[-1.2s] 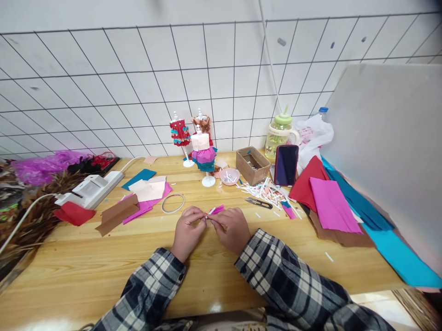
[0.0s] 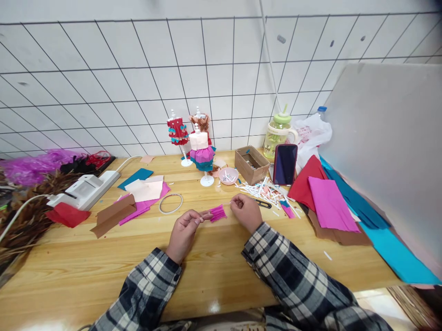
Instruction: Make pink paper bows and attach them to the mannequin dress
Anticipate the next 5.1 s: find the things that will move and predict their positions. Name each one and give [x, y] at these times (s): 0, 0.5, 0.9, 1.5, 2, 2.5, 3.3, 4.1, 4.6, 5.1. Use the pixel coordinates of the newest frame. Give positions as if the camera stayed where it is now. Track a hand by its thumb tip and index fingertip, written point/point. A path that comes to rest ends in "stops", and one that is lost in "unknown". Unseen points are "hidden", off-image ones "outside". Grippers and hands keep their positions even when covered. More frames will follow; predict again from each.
left hand: [201, 218]/[200, 222] [203, 221]/[201, 225] [206, 225]/[204, 228] [207, 220]/[208, 224] [211, 224]/[213, 230] [213, 225]/[214, 229] [211, 218]/[209, 215] [237, 231]/[236, 223] [234, 227]/[235, 223] [231, 223]/[235, 218]
right hand: [233, 203]/[232, 205] [229, 202]/[223, 200] [214, 221]/[213, 223] [227, 210]/[216, 203] [213, 224]/[214, 225] [212, 227]/[206, 220] [227, 205]/[224, 209] [244, 199]/[239, 194] [242, 196]/[237, 194] [240, 209]/[234, 212]

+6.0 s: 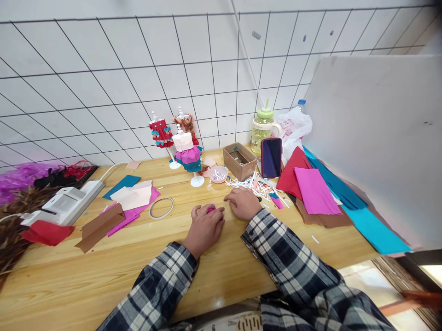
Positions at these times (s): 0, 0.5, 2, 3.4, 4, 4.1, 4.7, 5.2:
small pink crepe paper strip: [210, 210] [209, 212] [207, 216] [208, 217] [208, 218] [208, 216] [207, 222] [203, 219]
left hand: [222, 219]/[225, 219] [208, 222]/[206, 216] [206, 215]/[207, 218] [206, 217]/[207, 219] [208, 220]/[208, 219] [207, 217]/[208, 217] [199, 208]/[201, 210] [198, 208]/[196, 207]
right hand: [231, 201]/[226, 201] [210, 220]/[209, 215] [211, 215]/[212, 216] [210, 218]/[212, 216] [212, 218]/[208, 213] [212, 217]/[210, 215] [209, 223]/[206, 217] [208, 225]/[206, 220]

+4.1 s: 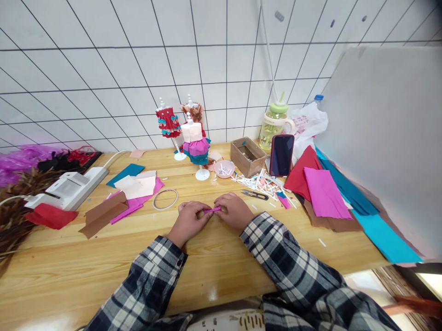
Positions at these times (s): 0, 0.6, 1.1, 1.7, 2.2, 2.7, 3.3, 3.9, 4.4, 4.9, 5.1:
small pink crepe paper strip: [213, 211] [211, 217] [207, 213] [213, 215] [211, 207] [209, 204] [211, 201] [209, 202] [209, 203] [212, 203] [213, 204]
left hand: [212, 212]/[212, 212] [205, 202]/[206, 204] [203, 202]/[201, 200] [210, 199]/[211, 192] [203, 193]/[204, 189] [212, 224]/[213, 220] [212, 221]/[212, 221] [212, 219]/[213, 219] stops
right hand: [216, 212]/[215, 210] [214, 218]/[210, 211] [212, 220]/[210, 215] [217, 216]/[221, 215] [216, 218]/[215, 214] [217, 220]/[215, 219] [216, 218]/[215, 219] [215, 217]/[217, 218] stops

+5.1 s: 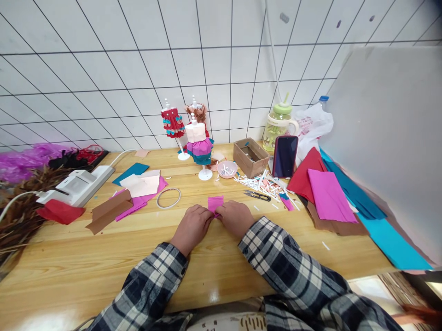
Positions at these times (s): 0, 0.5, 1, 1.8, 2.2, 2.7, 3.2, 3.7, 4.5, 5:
small pink crepe paper strip: [215, 204] [215, 207] [214, 209] [215, 212] [216, 215] [215, 216] [212, 217] [215, 217] [215, 218] [208, 206]
left hand: [214, 217]/[214, 218] [214, 217]/[215, 217] [214, 217]/[215, 216] [214, 216]/[216, 216] [213, 216]/[215, 216] [214, 216]/[214, 218] [212, 217]/[213, 217] [210, 216]/[212, 218] [213, 219]/[215, 221] [204, 209]/[205, 211]
right hand: [218, 214]/[220, 217] [218, 213]/[217, 215] [217, 213]/[217, 214] [218, 214]/[220, 217] [218, 214]/[220, 217] [218, 215]/[219, 216] [215, 215]/[218, 217] [213, 218]/[215, 214] [214, 217]/[215, 219] [248, 193]/[246, 191]

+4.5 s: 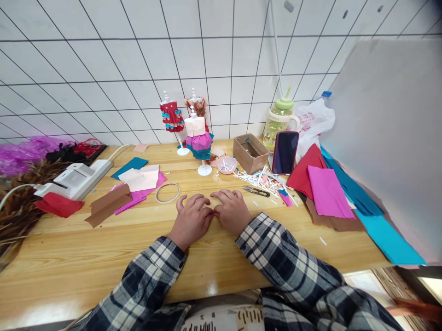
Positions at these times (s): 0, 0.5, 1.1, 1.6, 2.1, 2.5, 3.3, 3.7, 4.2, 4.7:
small pink crepe paper strip: [213, 212] [207, 201] [205, 197] [208, 199] [213, 201] [214, 202] [208, 197] [219, 220] [218, 216] [210, 206]
left hand: [212, 214]/[213, 216] [203, 204]/[204, 206] [204, 202]/[202, 204] [208, 203]/[206, 204] [212, 207]/[211, 206] [212, 208]/[214, 210] [207, 202]/[207, 201] [212, 218]/[217, 219] [210, 216]/[214, 218] [208, 210]/[208, 211]
right hand: [213, 212]/[214, 214] [247, 188]/[245, 186] [232, 198]/[232, 200] [208, 210]/[209, 205] [211, 207]/[221, 200] [210, 207]/[220, 201] [208, 206]/[209, 206] [216, 214]/[217, 214] [218, 211]/[217, 213] [212, 208]/[216, 212]

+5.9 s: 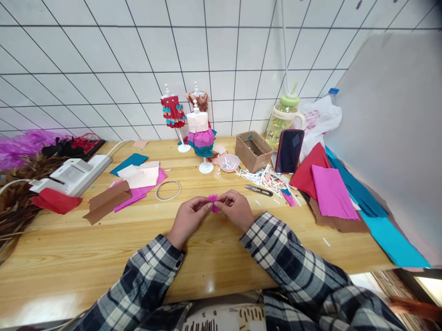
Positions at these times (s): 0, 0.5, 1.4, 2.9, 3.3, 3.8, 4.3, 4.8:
small pink crepe paper strip: [214, 203] [213, 201] [214, 203] [216, 210] [212, 210] [215, 207] [210, 209] [208, 211]
left hand: [215, 205]/[214, 202] [213, 204]/[212, 201] [219, 209]/[216, 203] [218, 215]/[210, 204] [216, 212]/[214, 199] [216, 211]/[216, 212] [215, 212]/[216, 207] [211, 212]/[213, 209]
right hand: [215, 203]/[216, 203] [214, 202]/[215, 203] [215, 205]/[216, 203] [218, 210]/[215, 204] [216, 204]/[217, 206] [213, 216]/[210, 204] [216, 211]/[215, 208] [214, 211]/[212, 209]

